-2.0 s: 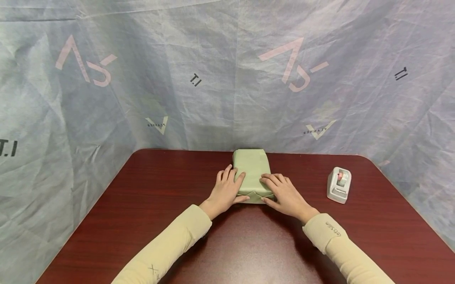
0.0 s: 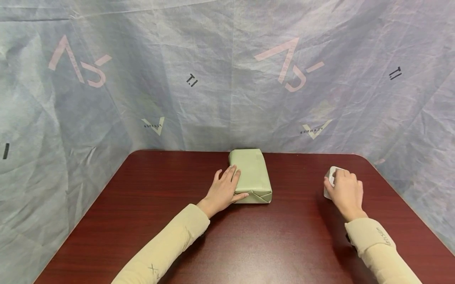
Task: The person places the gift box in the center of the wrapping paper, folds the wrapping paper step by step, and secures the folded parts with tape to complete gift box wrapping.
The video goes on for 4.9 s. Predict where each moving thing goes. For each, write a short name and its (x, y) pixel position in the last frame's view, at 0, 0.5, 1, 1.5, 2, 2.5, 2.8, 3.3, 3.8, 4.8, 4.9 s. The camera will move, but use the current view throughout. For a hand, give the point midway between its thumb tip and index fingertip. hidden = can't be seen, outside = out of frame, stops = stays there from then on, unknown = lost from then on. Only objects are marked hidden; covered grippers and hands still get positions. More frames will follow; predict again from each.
right hand: (332, 179) (338, 192) (338, 192) (338, 192) (338, 190) (346, 191) (349, 186) (347, 187) (345, 193) (341, 197) (341, 197)

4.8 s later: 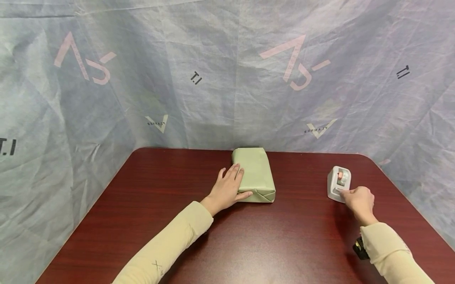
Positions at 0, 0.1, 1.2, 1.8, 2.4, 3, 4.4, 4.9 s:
small piece of clear tape: hidden hidden hidden hidden (339, 178) (307, 176) (258, 188) (257, 188)
right hand: (346, 197) (345, 197) (346, 197) (349, 198) (342, 181) (309, 177) (260, 191) (258, 191)

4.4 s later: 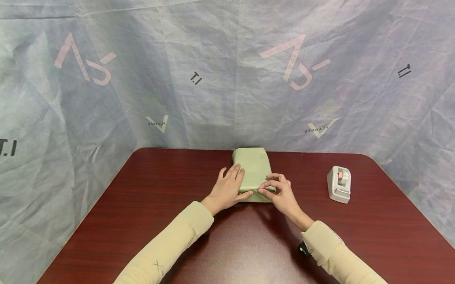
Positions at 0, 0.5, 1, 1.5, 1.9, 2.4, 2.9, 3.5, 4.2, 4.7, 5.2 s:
right hand: (260, 191) (258, 191) (257, 189) (257, 189) (257, 187) (257, 188) (257, 187) (262, 179) (272, 188) (271, 196) (269, 179)

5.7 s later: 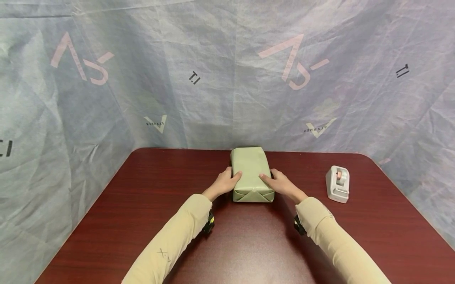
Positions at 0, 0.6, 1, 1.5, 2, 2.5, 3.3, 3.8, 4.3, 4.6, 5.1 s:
gift box in light green wrapping paper: (252, 174) (255, 170) (256, 176) (258, 182) (258, 182) (258, 182) (256, 182) (256, 182) (257, 182) (255, 181) (254, 179)
left hand: (237, 169) (239, 167) (239, 173) (242, 179) (244, 169) (245, 167) (243, 167) (243, 166) (242, 164) (242, 162) (241, 159)
right hand: (265, 174) (270, 171) (272, 178) (271, 184) (272, 174) (270, 172) (272, 168) (273, 167) (272, 166) (271, 165) (269, 164)

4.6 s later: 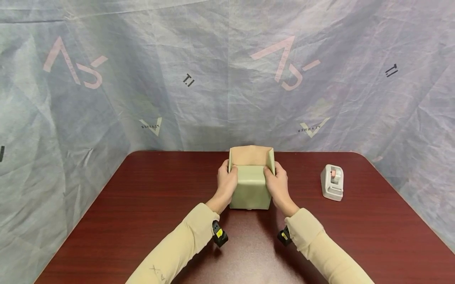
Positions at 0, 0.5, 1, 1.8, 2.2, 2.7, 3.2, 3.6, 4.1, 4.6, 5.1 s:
left hand: (237, 162) (236, 159) (235, 159) (233, 154) (232, 152) (234, 160) stops

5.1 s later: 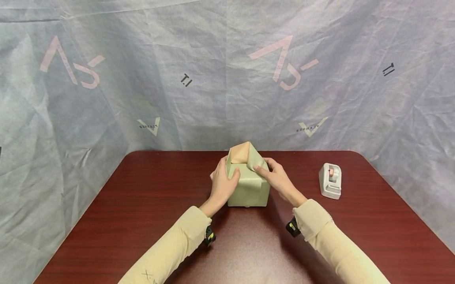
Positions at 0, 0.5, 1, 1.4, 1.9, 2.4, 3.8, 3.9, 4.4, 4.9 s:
left hand: (236, 161) (236, 162) (236, 162) (235, 162) (231, 161) (234, 160) (238, 162) (239, 163) (241, 166) (244, 166)

